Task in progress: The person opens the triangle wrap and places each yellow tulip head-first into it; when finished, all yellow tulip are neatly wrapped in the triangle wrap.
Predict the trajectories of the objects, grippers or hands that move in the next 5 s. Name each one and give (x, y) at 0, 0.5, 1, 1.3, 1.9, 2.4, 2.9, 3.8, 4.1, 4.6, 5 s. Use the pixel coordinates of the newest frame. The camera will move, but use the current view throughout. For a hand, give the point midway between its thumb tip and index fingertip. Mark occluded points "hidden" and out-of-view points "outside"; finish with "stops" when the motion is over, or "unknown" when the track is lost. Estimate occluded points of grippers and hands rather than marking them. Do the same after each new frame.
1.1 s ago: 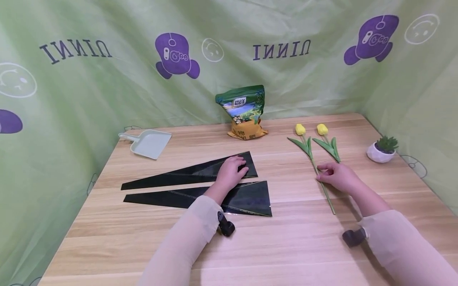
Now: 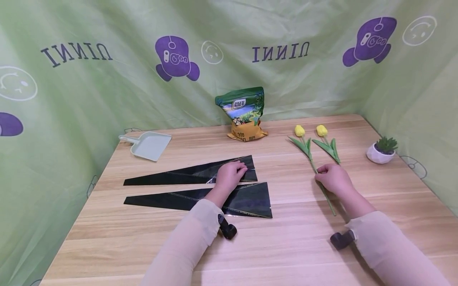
yellow tulip: (311, 159) (312, 157) (313, 156) (312, 154) (308, 150) (303, 141) (310, 135) (300, 141) (291, 146) (282, 150) (281, 151)
right hand: (319, 175) (320, 173) (318, 169) (317, 167) (310, 165) (300, 159) (295, 149) (282, 151) (272, 155) (264, 159) (265, 157)

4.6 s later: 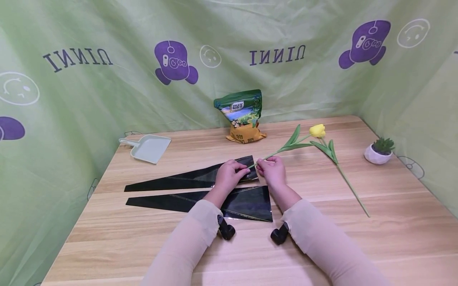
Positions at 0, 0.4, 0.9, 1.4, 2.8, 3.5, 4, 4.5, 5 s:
yellow tulip: (279, 151) (278, 152) (280, 152) (280, 154) (265, 158) (265, 158) (256, 162) (249, 163) (244, 165)
right hand: (262, 160) (264, 158) (278, 153) (280, 154) (284, 151) (288, 148) (277, 152) (268, 155) (262, 158)

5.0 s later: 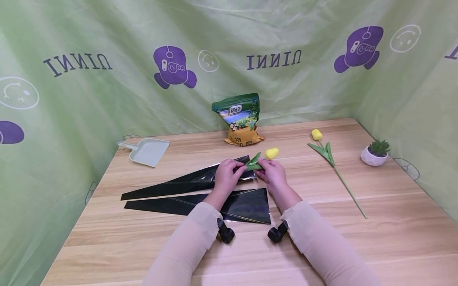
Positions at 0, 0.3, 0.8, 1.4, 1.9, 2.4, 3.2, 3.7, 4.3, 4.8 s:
yellow tulip: (243, 168) (243, 167) (240, 170) (239, 169) (236, 171) (227, 174) (218, 176) (217, 176) (213, 176) (212, 177)
right hand: (260, 160) (262, 159) (268, 160) (274, 157) (270, 162) (260, 166) (250, 171) stops

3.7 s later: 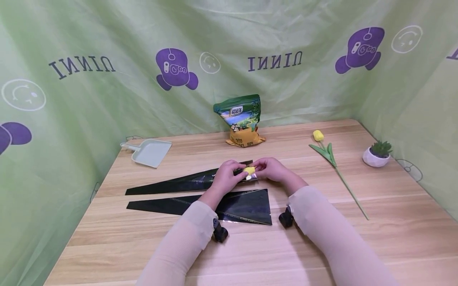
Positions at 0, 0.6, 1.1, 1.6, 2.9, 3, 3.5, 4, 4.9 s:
left hand: (248, 170) (249, 170) (249, 171) (248, 171) (264, 200) (265, 202) (265, 206) (265, 205) (264, 201)
right hand: (252, 172) (249, 172) (252, 171) (269, 167) (330, 170) (333, 170) (343, 175) stops

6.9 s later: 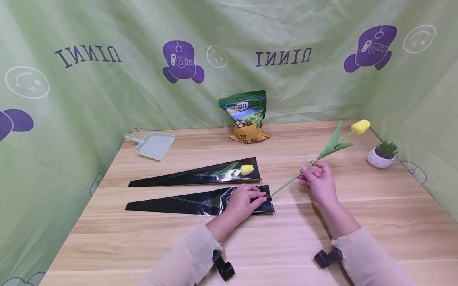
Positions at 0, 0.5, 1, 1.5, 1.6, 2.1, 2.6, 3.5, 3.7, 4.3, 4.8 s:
yellow tulip: (320, 157) (318, 157) (314, 162) (302, 177) (299, 178) (295, 180) (298, 180) (290, 183) (283, 186) stops
right hand: (308, 166) (307, 167) (302, 172) (288, 184) (285, 185) (282, 185) (299, 179) (299, 177) (293, 180) (306, 175) (311, 176)

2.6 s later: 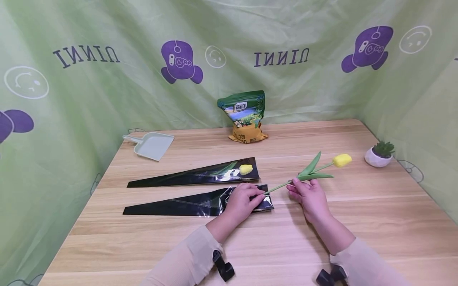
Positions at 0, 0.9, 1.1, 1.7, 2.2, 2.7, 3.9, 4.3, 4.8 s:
yellow tulip: (297, 179) (288, 182) (282, 185) (279, 185) (280, 186) (270, 190) (257, 194) stops
right hand: (298, 179) (298, 177) (292, 180) (304, 175) (310, 175) (299, 179) (282, 183) (290, 188) (298, 188)

